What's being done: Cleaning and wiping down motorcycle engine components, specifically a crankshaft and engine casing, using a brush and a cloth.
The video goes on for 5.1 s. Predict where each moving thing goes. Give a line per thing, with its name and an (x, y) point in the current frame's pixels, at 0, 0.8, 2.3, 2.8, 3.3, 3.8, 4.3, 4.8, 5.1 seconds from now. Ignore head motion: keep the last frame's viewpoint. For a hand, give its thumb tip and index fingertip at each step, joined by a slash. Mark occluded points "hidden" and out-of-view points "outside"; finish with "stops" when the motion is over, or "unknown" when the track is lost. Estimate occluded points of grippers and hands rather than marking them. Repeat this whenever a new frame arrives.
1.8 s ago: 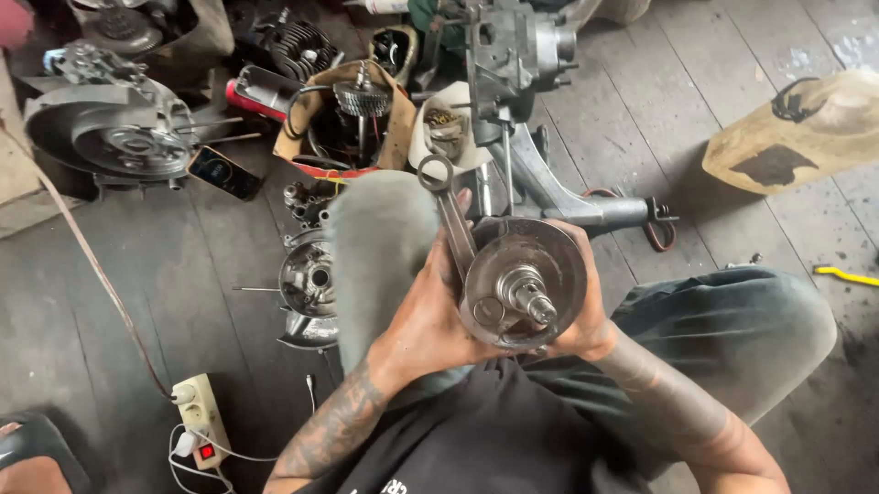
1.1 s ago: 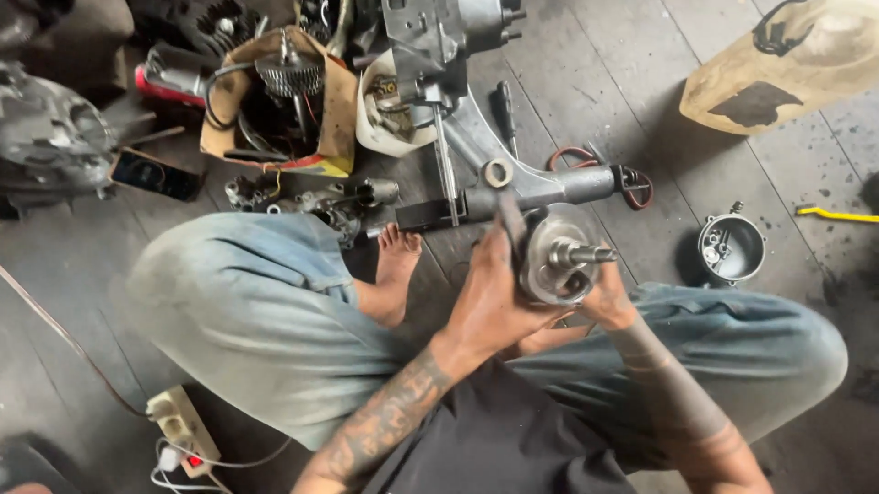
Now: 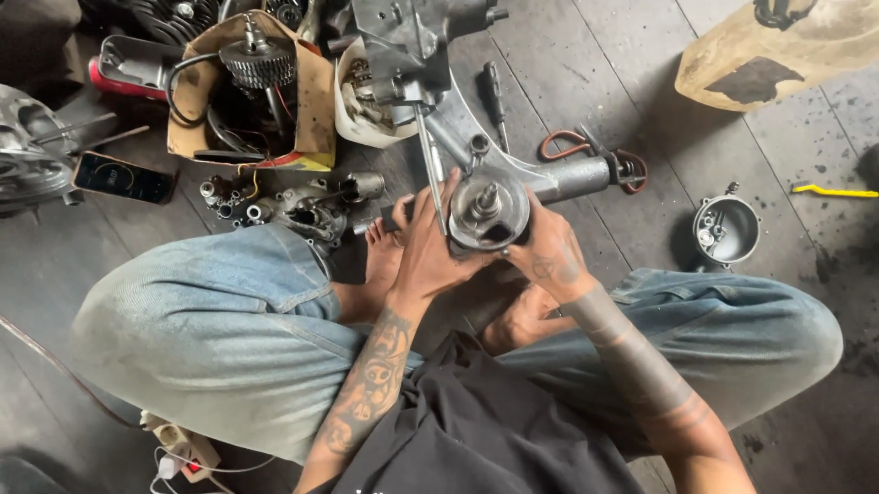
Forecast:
yellow-handled wire brush: hidden hidden hidden (586, 266) (527, 230) (525, 240) (523, 201) (526, 246) (526, 243)
left hand: (505, 257)/(457, 169) (500, 257)/(471, 179) (483, 258)/(473, 178) (498, 250)/(469, 177) (481, 261)/(475, 178) (482, 258)/(476, 180) (484, 259)/(477, 180) (486, 258)/(477, 178) (492, 252)/(474, 177)
right hand: (480, 251)/(512, 201) (492, 262)/(518, 176) (514, 255)/(515, 249) (597, 307)/(590, 260) (554, 279)/(524, 218) (550, 299)/(533, 237) (545, 262)/(528, 196) (549, 304)/(531, 249) (554, 302)/(530, 246)

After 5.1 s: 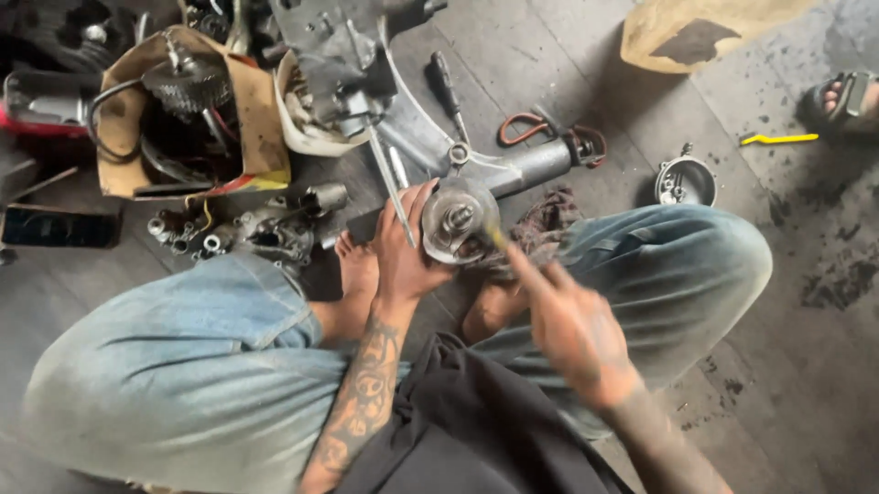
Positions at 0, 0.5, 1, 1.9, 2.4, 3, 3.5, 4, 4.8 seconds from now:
yellow-handled wire brush: (503, 244) (498, 219) (494, 195) (567, 172) (523, 170) (519, 178) (510, 185) (516, 170) (486, 165)
right hand: (538, 301)/(507, 247) (535, 276)/(498, 215) (528, 246)/(499, 197) (583, 186)/(568, 162) (518, 181)/(520, 165) (508, 197)/(518, 177) (498, 201)/(513, 186) (510, 173)/(526, 162) (469, 173)/(485, 170)

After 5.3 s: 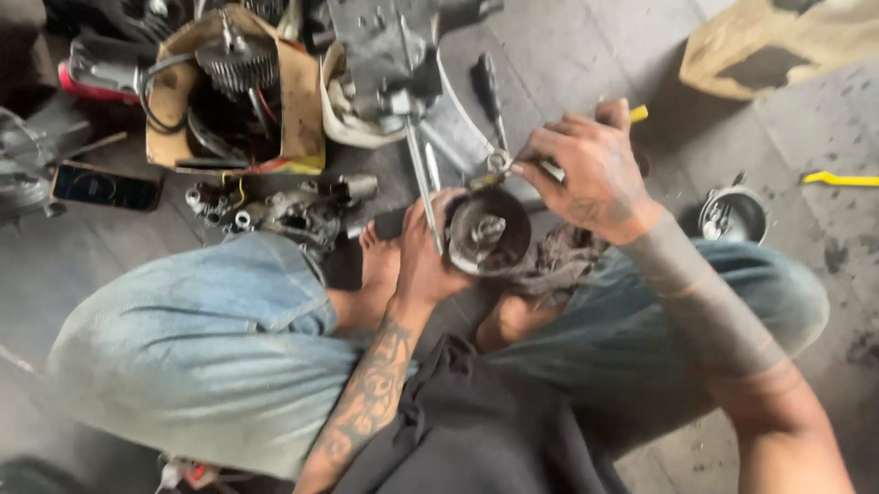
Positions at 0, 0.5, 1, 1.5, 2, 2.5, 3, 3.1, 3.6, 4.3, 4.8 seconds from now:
yellow-handled wire brush: (529, 165) (526, 175) (517, 190) (535, 176) (534, 174) (571, 198) (552, 211) (539, 208) (526, 189) (531, 184) (546, 225)
left hand: (491, 261)/(468, 193) (487, 259)/(467, 191) (483, 265)/(469, 195) (484, 268)/(469, 200) (490, 261)/(471, 192) (513, 262)/(473, 198) (507, 263)/(474, 196) (502, 265)/(475, 197) (501, 262)/(474, 192) stops
right hand: (516, 171)/(536, 166) (504, 186)/(524, 176) (507, 200)/(521, 195) (531, 189)/(545, 182) (527, 182)/(537, 177) (592, 208)/(579, 204) (588, 227)/(559, 207) (577, 219)/(544, 197) (562, 203)/(527, 181) (563, 198)/(529, 172) (585, 245)/(558, 220)

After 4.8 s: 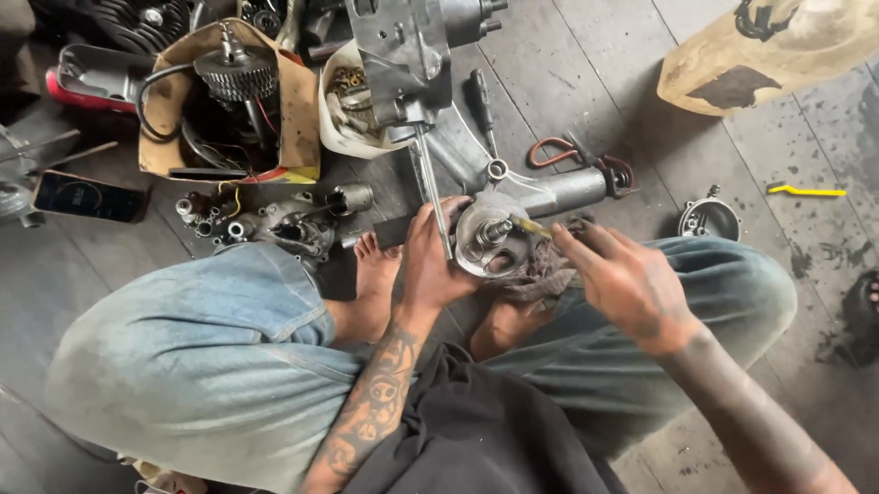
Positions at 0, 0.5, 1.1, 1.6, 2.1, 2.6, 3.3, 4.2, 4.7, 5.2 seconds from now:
yellow-handled wire brush: (543, 232) (528, 204) (545, 237) (512, 202) (524, 211) (535, 217) (528, 194) (510, 208) (539, 178) (542, 186)
right hand: (580, 251)/(554, 227) (566, 232)/(531, 196) (583, 270)/(555, 236) (544, 225)/(515, 194) (556, 232)/(520, 203) (572, 227)/(542, 215) (548, 199)/(534, 195) (523, 223)/(502, 221) (540, 192)/(534, 184) (541, 191)/(542, 187)

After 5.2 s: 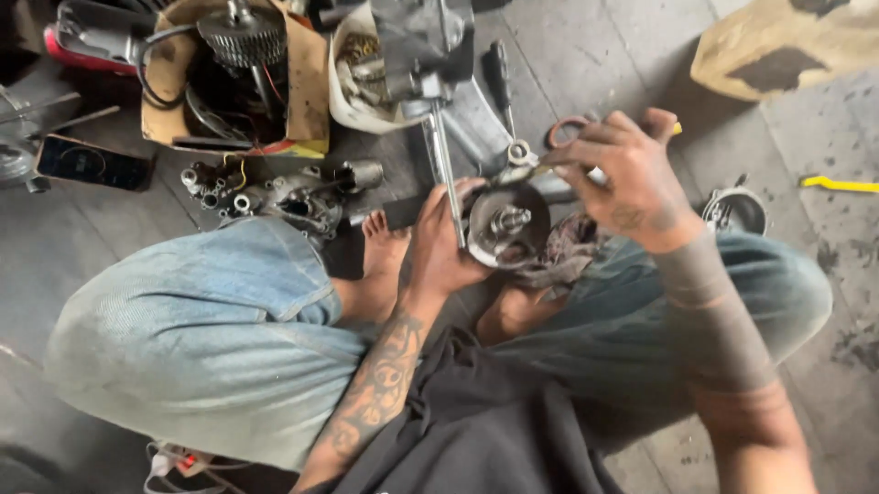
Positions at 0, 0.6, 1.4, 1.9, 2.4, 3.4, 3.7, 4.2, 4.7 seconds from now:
yellow-handled wire brush: (556, 166) (574, 246) (558, 265) (543, 216) (549, 227) (549, 220) (548, 229) (546, 219) (551, 237)
right hand: (554, 171)/(556, 167) (593, 287)/(588, 242) (575, 317)/(573, 283) (556, 261)/(546, 228) (563, 273)/(551, 236) (563, 268)/(548, 224) (563, 280)/(550, 241) (566, 270)/(550, 232) (568, 278)/(556, 246)

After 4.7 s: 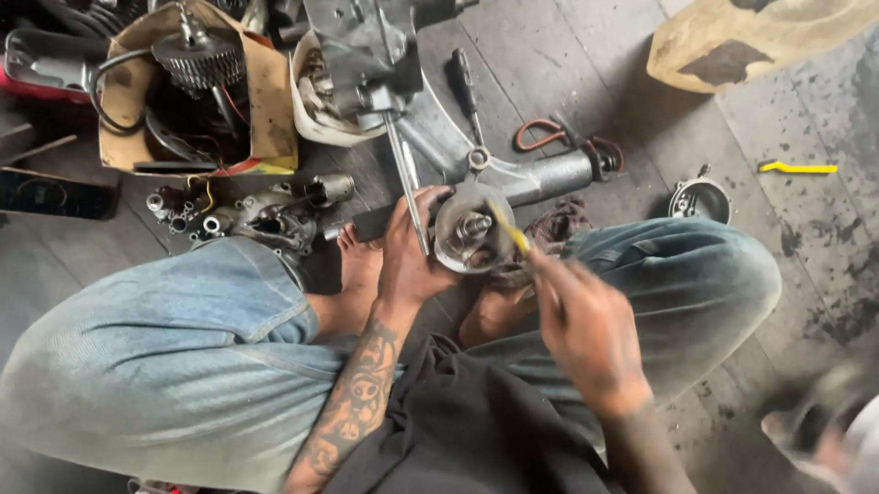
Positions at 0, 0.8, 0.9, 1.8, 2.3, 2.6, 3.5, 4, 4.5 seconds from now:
yellow-handled wire brush: (521, 242) (493, 194) (507, 209) (509, 203) (511, 201) (502, 189) (533, 241) (573, 180) (562, 194)
right hand: (540, 281)/(526, 250) (521, 232)/(501, 211) (541, 248)/(520, 229) (546, 238)/(520, 218) (547, 232)/(524, 217) (547, 218)/(517, 200) (573, 277)/(546, 241) (603, 216)/(591, 183) (557, 193)/(572, 186)

